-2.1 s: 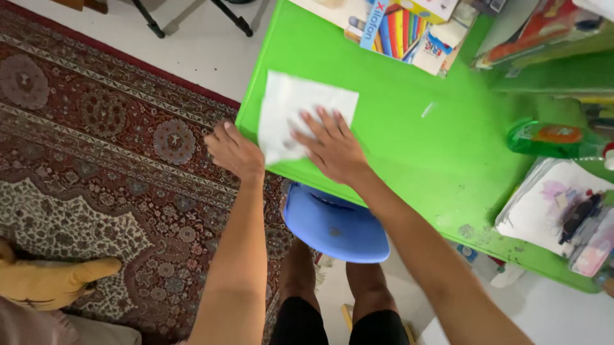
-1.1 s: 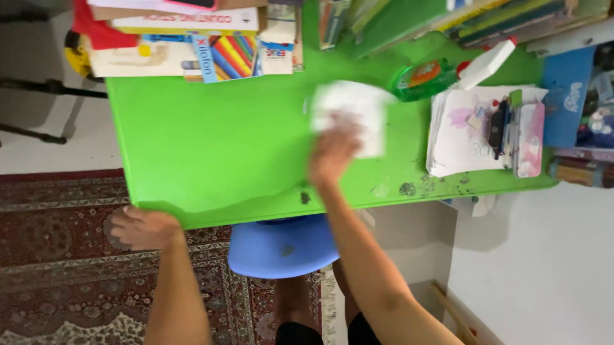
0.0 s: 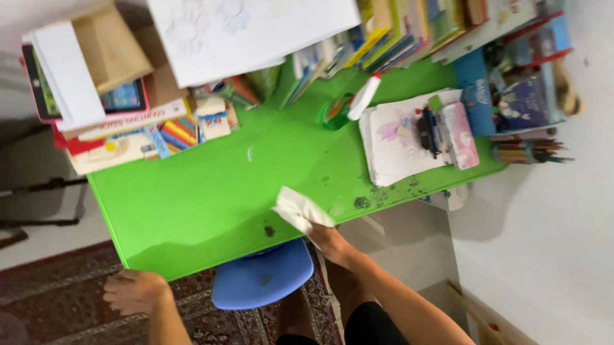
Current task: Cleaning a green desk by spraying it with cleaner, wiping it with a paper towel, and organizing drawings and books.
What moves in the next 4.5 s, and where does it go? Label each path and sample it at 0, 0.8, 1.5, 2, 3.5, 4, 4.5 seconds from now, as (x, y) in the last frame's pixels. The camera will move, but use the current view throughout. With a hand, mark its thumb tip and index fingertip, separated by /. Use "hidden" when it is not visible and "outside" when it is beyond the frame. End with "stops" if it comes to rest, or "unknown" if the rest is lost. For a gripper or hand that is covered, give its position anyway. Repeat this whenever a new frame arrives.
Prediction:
white paper towel: (302, 211) (422, 262) (452, 182) (453, 179) (455, 205) (442, 202) (443, 203)
stack of drawings with pens and pink pencil case: (417, 136) (417, 136) (410, 135) (413, 135) (417, 159) (405, 157) (397, 159)
left hand: (118, 269)/(118, 286) (345, 184)/(334, 186) (376, 157)/(353, 161) (379, 156)/(362, 153) (385, 178)/(372, 166) (352, 164)/(342, 163) (382, 160)/(360, 157)
right hand: (310, 234)/(306, 218) (441, 241)/(426, 247) (450, 149)/(461, 144) (446, 149)/(452, 149) (443, 182)/(443, 174) (434, 177)/(433, 171) (433, 178)/(433, 170)

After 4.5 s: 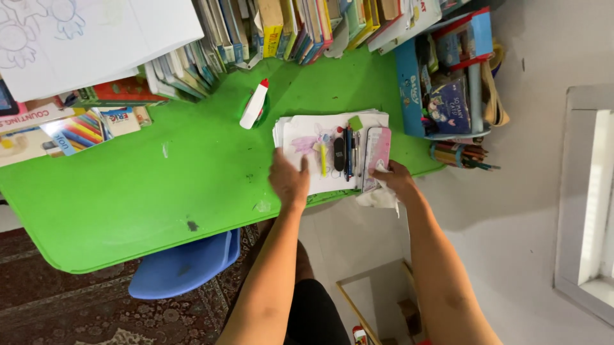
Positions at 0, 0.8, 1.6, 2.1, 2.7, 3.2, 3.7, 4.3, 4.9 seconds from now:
white paper towel: (379, 197) (378, 197) (377, 201) (432, 202) (451, 32) outside outside (417, 8) (405, 34)
stack of drawings with pens and pink pencil case: (332, 153) (333, 153) (336, 157) (366, 144) outside outside hidden outside outside
left hand: (310, 156)/(289, 151) (297, 163)/(275, 160) (304, 175)/(295, 166) (321, 173)/(305, 175) outside (108, 18)/outside outside outside outside
right hand: (371, 173)/(374, 163) (370, 172)/(374, 161) (371, 175)/(374, 164) (425, 162)/(425, 147) outside outside unknown

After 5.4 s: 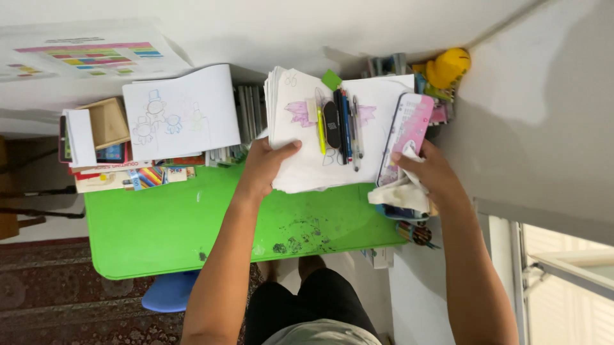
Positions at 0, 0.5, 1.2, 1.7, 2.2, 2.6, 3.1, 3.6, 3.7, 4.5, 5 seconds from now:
white paper towel: (401, 193) (406, 233) (381, 184) (360, 152) (351, 157) (346, 159) (363, 168) (472, 304) (500, 343) (373, 211) (361, 149)
stack of drawings with pens and pink pencil case: (343, 130) (352, 169) (314, 123) (304, 94) (307, 112) (309, 113) (307, 110) (304, 157) stops
yellow dog drawing sheet: hidden hidden hidden (393, 116) (386, 153) (386, 153) (420, 147) (455, 206) (461, 228) (335, 167) (321, 119)
left hand: (298, 146)/(299, 140) (308, 185)/(309, 176) (269, 148)/(271, 140) (263, 113)/(264, 108) (275, 121)/(274, 123) (276, 121)/(259, 128) (276, 121)/(247, 121) (328, 194)/(331, 193) (343, 208)/(360, 221) (297, 195)/(301, 189) (256, 199)/(263, 199)
right hand: (395, 158)/(398, 146) (402, 198)/(403, 187) (372, 149)/(373, 131) (358, 114)/(360, 99) (345, 125)/(355, 121) (341, 122)/(368, 116) (364, 137)/(377, 122) (487, 234)/(495, 203) (517, 268)/(505, 235) (384, 180)/(383, 173) (367, 121)/(386, 106)

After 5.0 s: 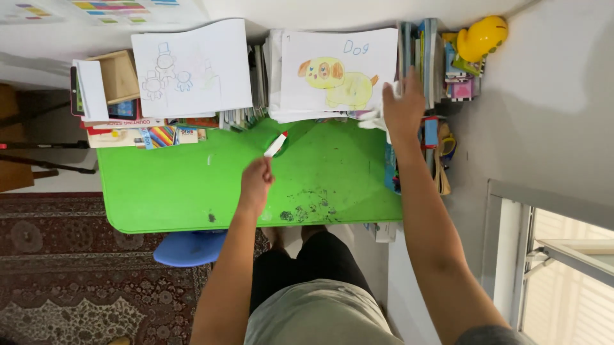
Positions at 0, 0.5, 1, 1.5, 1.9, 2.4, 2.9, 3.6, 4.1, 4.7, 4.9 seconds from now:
white paper towel: (376, 117) (380, 172) (371, 237) (271, 227) (257, 254) (247, 274) (247, 281) (249, 273) (252, 271) (244, 273) (245, 272)
green spray bottle with white nozzle: (276, 145) (276, 145) (276, 145) (276, 145) (276, 145) (290, 176) (317, 251) (310, 244) (334, 227) (299, 215) (318, 215)
left hand: (265, 161)/(272, 161) (292, 189)/(292, 203) (290, 234)/(289, 240) (270, 225)/(274, 221) (257, 250)/(248, 243) (246, 270)/(247, 263) (250, 276)/(252, 273) (253, 269)/(255, 268) (256, 269)/(256, 265) (248, 270)/(249, 266) (249, 270)/(250, 267)
right hand: (386, 87)/(407, 72) (409, 167)/(399, 154) (389, 238)/(386, 228) (292, 216)/(287, 213) (266, 165)/(295, 141) (281, 174)/(295, 156) (305, 242)/(318, 228) (297, 237)/(309, 222) (323, 213)/(336, 205) (284, 207)/(297, 192) (305, 203)/(319, 196)

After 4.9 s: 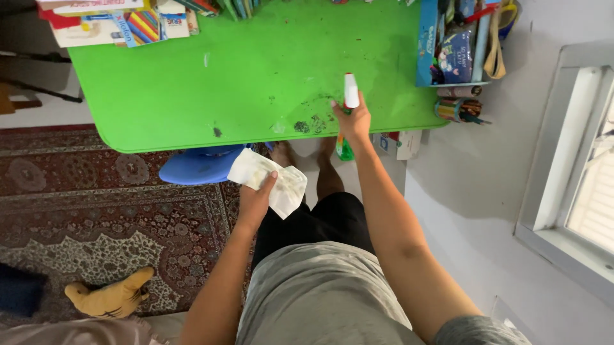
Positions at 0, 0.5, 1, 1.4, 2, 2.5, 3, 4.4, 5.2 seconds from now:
white paper towel: (270, 179) (279, 175) (278, 175) (268, 178) (264, 181) (274, 177) (283, 166) (257, 137) (367, 128)
green spray bottle with white nozzle: (348, 115) (392, 122) (379, 158) (334, 164) (368, 167) (398, 161) (384, 143) (201, 90) (201, 90)
left hand: (274, 175)/(274, 174) (286, 171)/(283, 168) (285, 171)/(280, 165) (274, 173)/(271, 167) (268, 176)/(265, 168) (281, 170)/(276, 165) (287, 160)/(286, 157) (246, 145)/(259, 135) (298, 107)/(287, 125)
right hand: (331, 104)/(347, 95) (381, 105)/(397, 101) (371, 145)/(386, 141) (319, 157)/(332, 143) (355, 154)/(368, 148) (390, 144)/(405, 144) (375, 129)/(388, 130) (293, 106)/(294, 99) (390, 128)/(381, 121)

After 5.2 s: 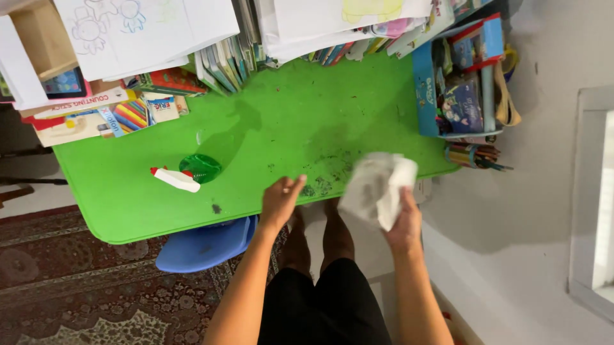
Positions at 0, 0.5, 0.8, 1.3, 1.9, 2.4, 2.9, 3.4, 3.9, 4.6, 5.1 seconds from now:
white paper towel: (378, 189) (391, 147) (388, 142) (342, 106) (389, 107) (348, 120) (349, 119) (348, 119) (346, 120) (274, 98) (280, 100)
left hand: (302, 178)/(291, 196) (269, 166)/(263, 170) (270, 163)/(265, 168) (271, 162)/(265, 168) (269, 162)/(264, 167) (271, 148)/(265, 150) (285, 91)/(278, 85) (284, 88)/(284, 88) (262, 144)/(261, 141) (263, 172)/(260, 171) (267, 176)/(262, 172)
right hand: (405, 188)/(392, 178) (368, 160)/(389, 137) (362, 146)/(386, 129) (320, 120)/(327, 99) (371, 107)/(389, 92) (329, 134)/(340, 113) (329, 134)/(342, 113) (329, 134)/(341, 112) (326, 131)/(338, 111) (257, 112)/(257, 88) (263, 113)/(264, 88)

